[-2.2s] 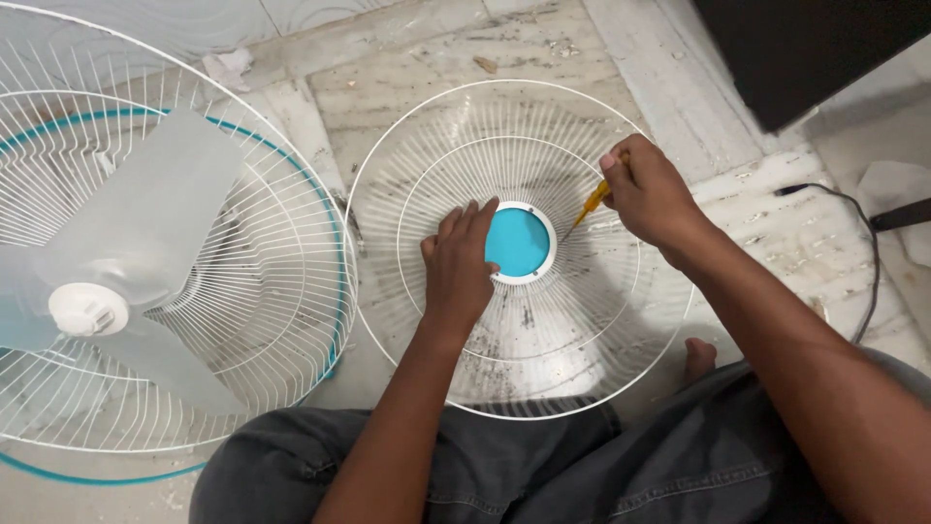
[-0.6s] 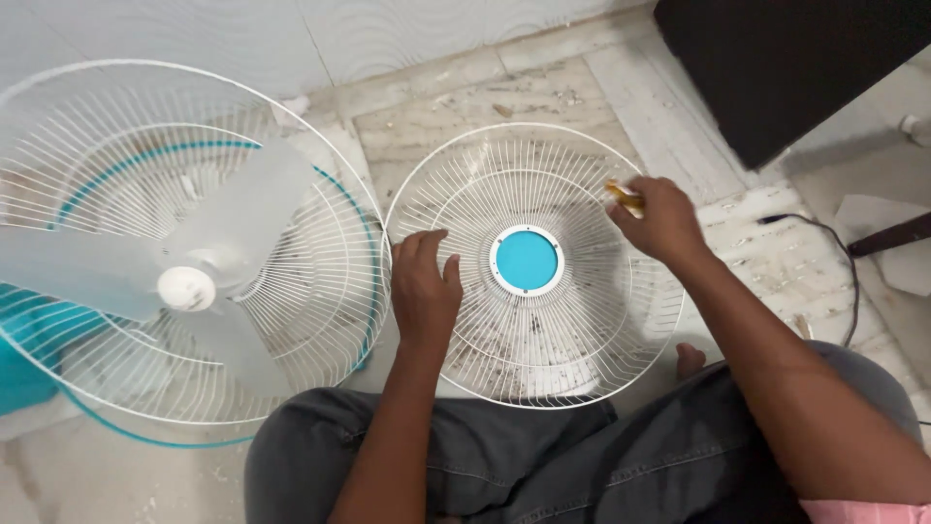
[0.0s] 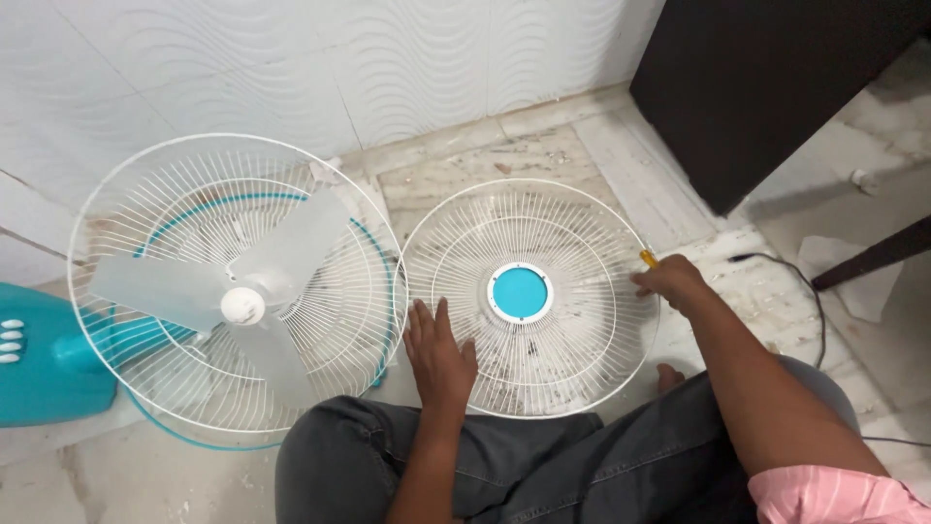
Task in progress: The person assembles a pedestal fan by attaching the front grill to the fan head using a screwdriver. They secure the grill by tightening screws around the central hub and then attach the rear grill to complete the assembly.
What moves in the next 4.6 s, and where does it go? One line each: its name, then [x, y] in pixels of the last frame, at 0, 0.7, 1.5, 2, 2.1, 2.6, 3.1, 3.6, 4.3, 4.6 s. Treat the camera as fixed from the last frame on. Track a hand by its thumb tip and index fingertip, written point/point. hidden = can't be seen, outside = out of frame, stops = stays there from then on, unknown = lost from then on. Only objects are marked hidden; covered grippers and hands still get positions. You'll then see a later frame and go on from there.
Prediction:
white front fan grill with teal cap: [521, 294] [521, 294] [547, 201] [417, 240] [387, 244] [255, 272] [253, 274] [243, 272] [264, 266] [340, 200]
yellow screwdriver: [650, 262] [675, 232] [628, 248] [536, 285] [517, 291] [415, 267] [422, 257] [411, 246] [412, 249] [490, 234]
left hand: [470, 342]/[439, 299] [609, 414]/[584, 340] [499, 257]/[506, 243] [297, 344]/[255, 291] [269, 356]/[222, 314] [136, 432]/[90, 405] [92, 424]/[123, 404] [138, 386]/[113, 388] [172, 380]/[136, 383] [207, 329]/[178, 298]
right hand: [633, 278]/[649, 291] [652, 230]/[655, 251] [613, 232]/[606, 242] [540, 255]/[523, 277] [509, 266]/[497, 284] [386, 273]/[407, 280] [376, 269]/[407, 267] [359, 268]/[397, 238] [376, 270]/[389, 250] [463, 246]/[468, 242]

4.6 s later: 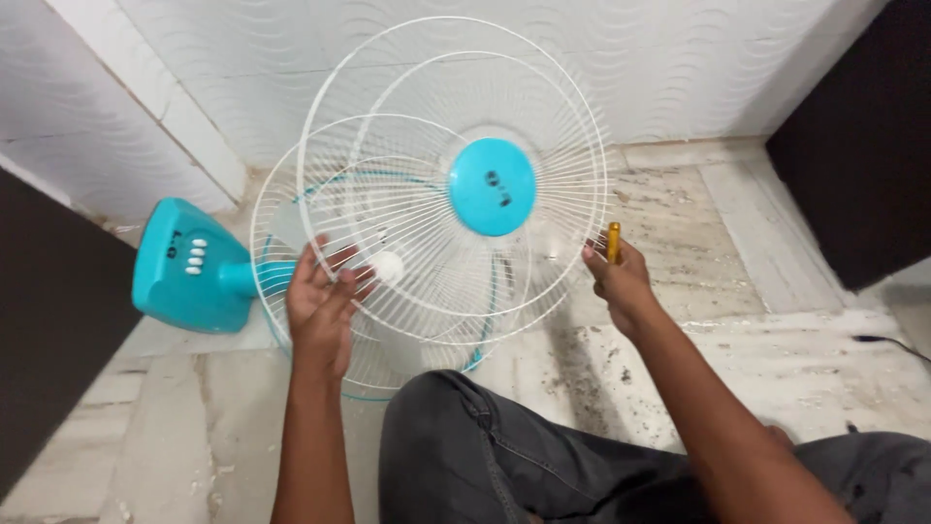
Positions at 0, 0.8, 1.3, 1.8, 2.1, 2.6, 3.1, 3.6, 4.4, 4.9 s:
white front fan grill with teal cap: [473, 183] [665, 241] [645, 254] stops
yellow screwdriver: [614, 247] [818, 302] [782, 318] [711, 297] [561, 307] [519, 306] [536, 282] [535, 263] [644, 267] [677, 325]
teal fan with blades and rear grill: [358, 269] [358, 269] [358, 269] [358, 269] [358, 269] [358, 269] [358, 269] [359, 261] [459, 245] [495, 272]
teal grill locking ring: [381, 285] [381, 285] [381, 285] [381, 285] [381, 285] [383, 283] [399, 276] [396, 248] [492, 258] [529, 289]
left hand: [350, 274]/[326, 241] [696, 309]/[741, 284] [666, 326]/[689, 316] [512, 286]/[501, 270] [410, 281]/[396, 270] [358, 317]/[352, 318] [316, 348]/[291, 344] [317, 336]/[308, 327] [375, 312]/[357, 269] [411, 349]/[401, 304]
right hand: [584, 254]/[588, 251] [857, 258]/[802, 267] [744, 312]/[761, 310] [682, 305]/[674, 291] [548, 314]/[538, 309] [487, 319]/[517, 330] [527, 290]/[523, 276] [513, 258]/[523, 266] [618, 276]/[628, 267] [654, 340]/[672, 316]

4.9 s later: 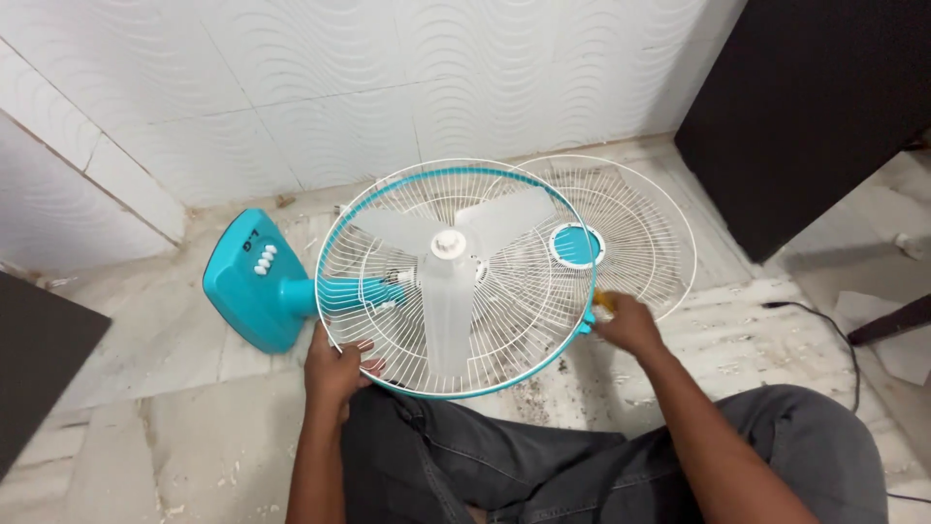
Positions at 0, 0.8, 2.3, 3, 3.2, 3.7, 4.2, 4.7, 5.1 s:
yellow screwdriver: [604, 301] [667, 252] [679, 245] [674, 243] [669, 240] [670, 241] [667, 242] [666, 237] [674, 233]
teal fan with blades and rear grill: [425, 271] [493, 284] [500, 278] [503, 268] [503, 264] [502, 270] [500, 276] [505, 270] [511, 272]
teal grill locking ring: [457, 282] [529, 307] [534, 302] [540, 300] [537, 294] [537, 294] [537, 290] [535, 288] [542, 300]
left hand: [351, 352]/[340, 312] [404, 345]/[389, 299] [403, 270]/[387, 281] [459, 176]/[456, 189] [459, 178]/[462, 192] [456, 182]/[456, 190] [514, 170]/[510, 175] [514, 171]/[518, 165] [455, 195]/[455, 182]
right hand: [585, 319]/[599, 295] [644, 259]/[642, 271] [660, 251]/[665, 256] [653, 246]/[659, 252] [651, 244]/[656, 254] [652, 251]/[664, 261] [646, 247]/[655, 258] [648, 240]/[655, 252] [652, 237]/[659, 249]

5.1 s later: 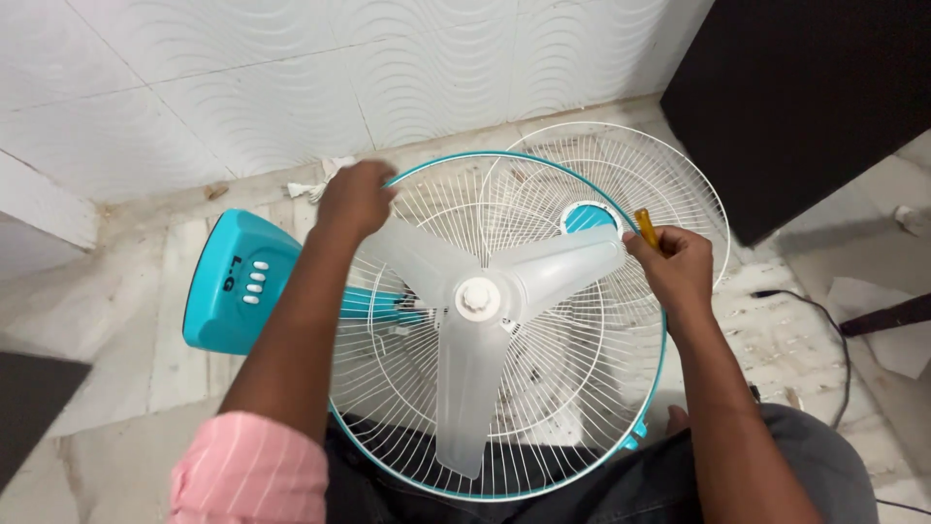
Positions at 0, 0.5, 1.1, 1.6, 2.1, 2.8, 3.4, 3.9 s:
yellow screwdriver: [649, 233] [658, 266] [671, 340] [671, 344] [639, 438] [625, 453] [631, 450] [634, 437]
teal grill locking ring: [493, 326] [482, 310] [492, 323] [492, 319] [485, 317] stops
left hand: [392, 192]/[392, 175] [319, 303]/[311, 290] [336, 397]/[324, 364] [366, 428]/[351, 386] [413, 458]/[374, 429] [421, 465]/[396, 443] [375, 441]/[358, 416] [365, 418]/[350, 394]
right hand: [624, 238]/[631, 252] [641, 278]/[648, 282] [652, 357]/[665, 336] [645, 361]/[663, 329] [611, 440]/[627, 429] [580, 452]/[588, 454] [599, 439]/[600, 450] [595, 433]/[603, 435]

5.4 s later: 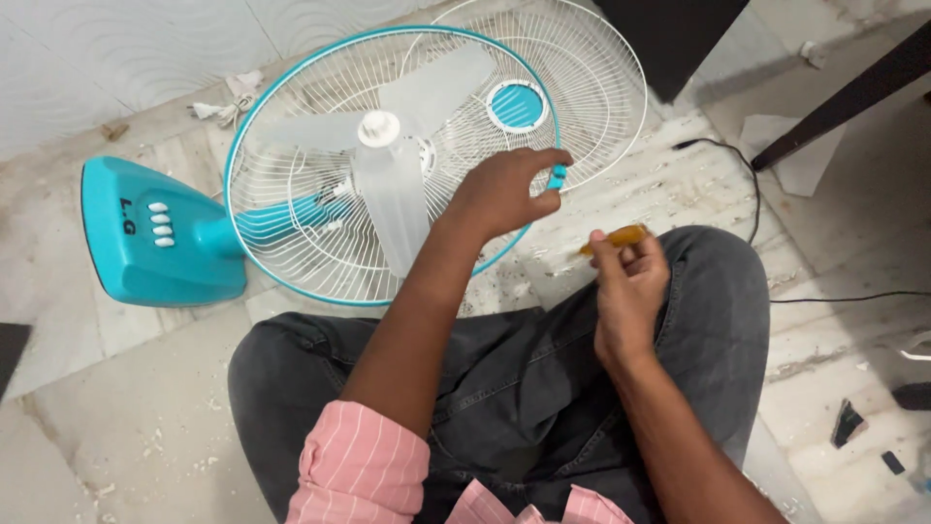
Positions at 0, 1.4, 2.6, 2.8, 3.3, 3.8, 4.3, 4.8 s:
yellow screwdriver: [614, 240] [560, 260] [557, 256] [557, 258] [563, 252] stops
left hand: [555, 203]/[570, 160] [544, 238]/[567, 182] [549, 235]/[566, 190] [552, 233]/[569, 188] [556, 230]/[573, 186] stops
right hand: [595, 236]/[608, 231] [548, 277]/[553, 268] [542, 272]/[551, 263] [543, 274]/[553, 263] [560, 265]/[555, 258] stops

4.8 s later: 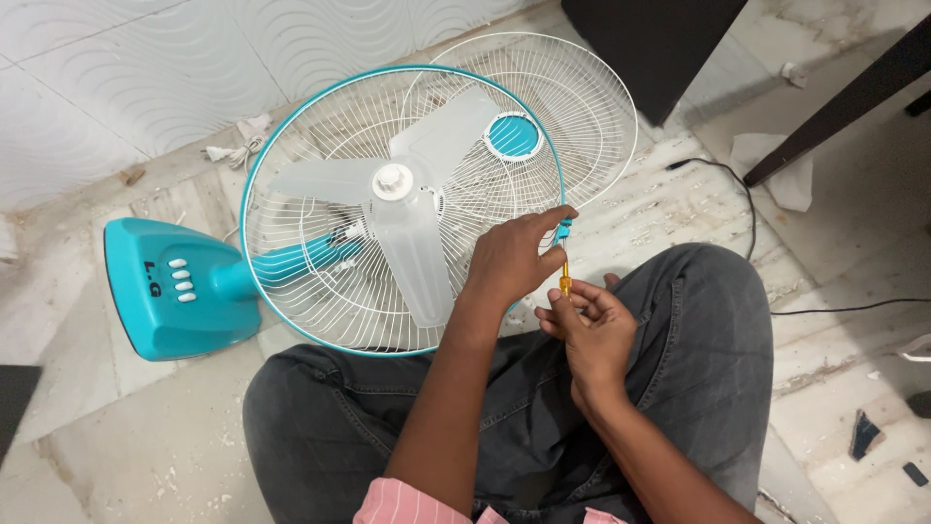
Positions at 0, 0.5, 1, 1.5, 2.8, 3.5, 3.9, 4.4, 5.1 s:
left hand: [560, 253]/[570, 211] [561, 254]/[569, 210] [560, 252]/[569, 209] [559, 252]/[569, 210] [563, 234]/[571, 212] stops
right hand: [556, 293]/[562, 283] [573, 286]/[554, 288] [563, 286]/[556, 284] [574, 276]/[547, 283] [552, 294]/[555, 291] [549, 293]/[552, 290] [548, 292]/[551, 290] [562, 284]/[542, 275] [568, 285]/[550, 284]

